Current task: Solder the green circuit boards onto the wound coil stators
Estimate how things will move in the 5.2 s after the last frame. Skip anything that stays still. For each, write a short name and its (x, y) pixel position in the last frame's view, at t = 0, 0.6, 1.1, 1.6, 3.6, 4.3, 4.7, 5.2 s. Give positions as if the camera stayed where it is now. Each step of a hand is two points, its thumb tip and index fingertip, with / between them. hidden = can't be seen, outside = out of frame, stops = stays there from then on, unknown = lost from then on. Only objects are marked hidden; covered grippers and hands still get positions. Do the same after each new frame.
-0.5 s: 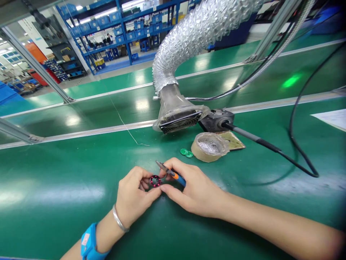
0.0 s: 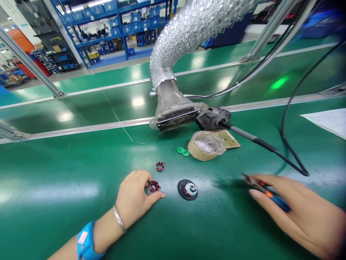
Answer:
blue-handled cutting pliers: (268, 194) (300, 180) stops
black disc with stator and green circuit board: (188, 189) (188, 189) (176, 185) hidden (188, 189) (185, 186) (189, 190) (187, 187)
soldering iron: (244, 134) (244, 134) (244, 134) (244, 134) (328, 182) (216, 199) (217, 193) (223, 207)
left hand: (163, 195)/(151, 186) (168, 201)/(153, 185) (153, 196)/(158, 188) (156, 192)/(159, 191) (190, 200)/(193, 181) (183, 193)/(188, 197) (182, 188)/(185, 190) (182, 187)/(185, 191)
right hand: (245, 189)/(242, 177) (241, 194)/(239, 193) (180, 198)/(177, 191) (165, 188)/(162, 187) (271, 172)/(265, 159) (202, 190)/(196, 192) (201, 189)/(196, 186) (207, 194)/(197, 194)

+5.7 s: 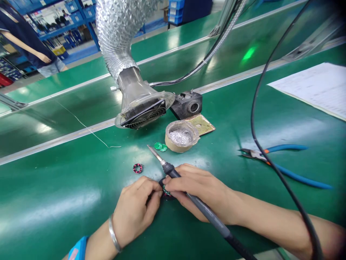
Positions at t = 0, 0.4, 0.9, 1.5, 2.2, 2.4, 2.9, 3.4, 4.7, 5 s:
soldering iron: (195, 200) (249, 215) (246, 229) (238, 225) (233, 228) (233, 229) (225, 205) (219, 214) (253, 223) (247, 219)
thin solder wire: (89, 130) (89, 130) (89, 130) (89, 130) (89, 130) (89, 130) (89, 130) (89, 130) (70, 142) (73, 141)
left hand: (157, 192)/(161, 194) (158, 194)/(162, 195) (158, 195)/(161, 195) (158, 195)/(162, 195) (159, 195)/(162, 194) (159, 195)/(162, 194) (158, 194)/(162, 194) (158, 197)/(162, 196) (141, 201)/(148, 196) (144, 200)/(151, 194)
right hand: (178, 189)/(167, 191) (216, 204)/(197, 184) (212, 215)/(197, 212) (207, 210)/(194, 208) (205, 213)/(190, 209) (205, 211)/(191, 208) (204, 196)/(187, 181) (194, 200)/(180, 184) (223, 214)/(209, 211) (220, 213)/(206, 209)

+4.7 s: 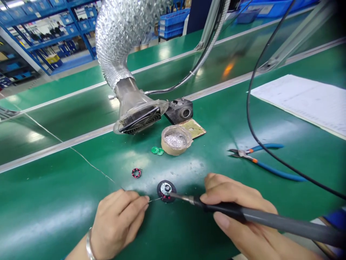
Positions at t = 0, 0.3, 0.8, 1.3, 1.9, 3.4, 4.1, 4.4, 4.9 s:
soldering iron: (243, 214) (238, 211) (238, 212) (235, 177) (244, 220) (248, 218) (190, 199) (192, 200) (195, 210)
thin solder wire: (73, 149) (75, 148) (77, 147) (94, 131) stops
left hand: (142, 205)/(149, 199) (144, 204)/(152, 198) (146, 202)/(152, 196) (155, 204)/(159, 198) (158, 196)/(162, 197) (159, 195)/(162, 198) (160, 203)/(163, 202) (162, 192)/(161, 200) (157, 194)/(158, 201)
right hand: (219, 210)/(206, 207) (215, 209)/(203, 206) (212, 208)/(200, 205) (212, 171)/(209, 159) (216, 215)/(203, 205) (217, 210)/(203, 197) (172, 189)/(161, 186) (173, 191)/(162, 189) (178, 197)/(162, 194)

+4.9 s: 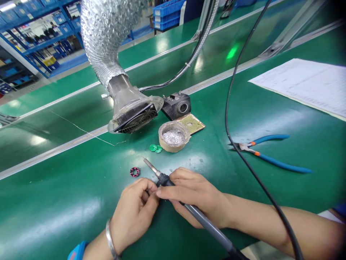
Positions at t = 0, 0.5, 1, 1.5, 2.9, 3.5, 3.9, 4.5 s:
soldering iron: (192, 209) (230, 205) (223, 207) (221, 207) (194, 193) (189, 198) (189, 199) (189, 201)
left hand: (155, 192)/(157, 200) (156, 194)/(158, 202) (156, 195)/(158, 201) (157, 196)/(158, 202) (167, 197)/(165, 187) (160, 194)/(161, 201) (158, 197)/(159, 203) (157, 195)/(159, 203)
right hand: (175, 195)/(158, 194) (206, 205)/(186, 197) (202, 206)/(188, 204) (201, 206)/(186, 204) (173, 185)/(165, 182) (172, 190)/(160, 189) unknown

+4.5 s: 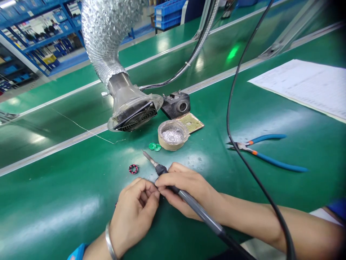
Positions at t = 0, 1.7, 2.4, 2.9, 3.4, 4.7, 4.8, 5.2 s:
soldering iron: (187, 197) (219, 215) (200, 202) (191, 196) (187, 200) (188, 204) (187, 201) (188, 197)
left hand: (155, 192)/(157, 200) (153, 194)/(154, 199) (153, 195)/(154, 199) (152, 194)/(154, 198) (153, 191)/(155, 195) (153, 194)/(158, 193) (151, 191)/(157, 192) (151, 198)/(159, 193)
right hand: (166, 188)/(157, 188) (193, 208)/(175, 202) unknown

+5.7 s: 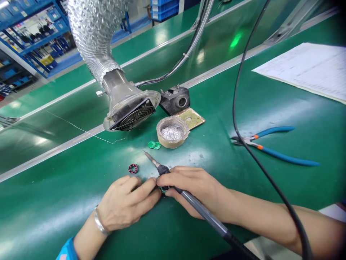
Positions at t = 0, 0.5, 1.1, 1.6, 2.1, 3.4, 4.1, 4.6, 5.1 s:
left hand: (147, 197)/(159, 192) (142, 192)/(152, 190) (149, 196)/(161, 192) (150, 188)/(154, 187) (156, 191)/(157, 193) (154, 188)/(158, 190) (154, 189)/(160, 188) (154, 190)/(158, 191) (150, 192)/(155, 189)

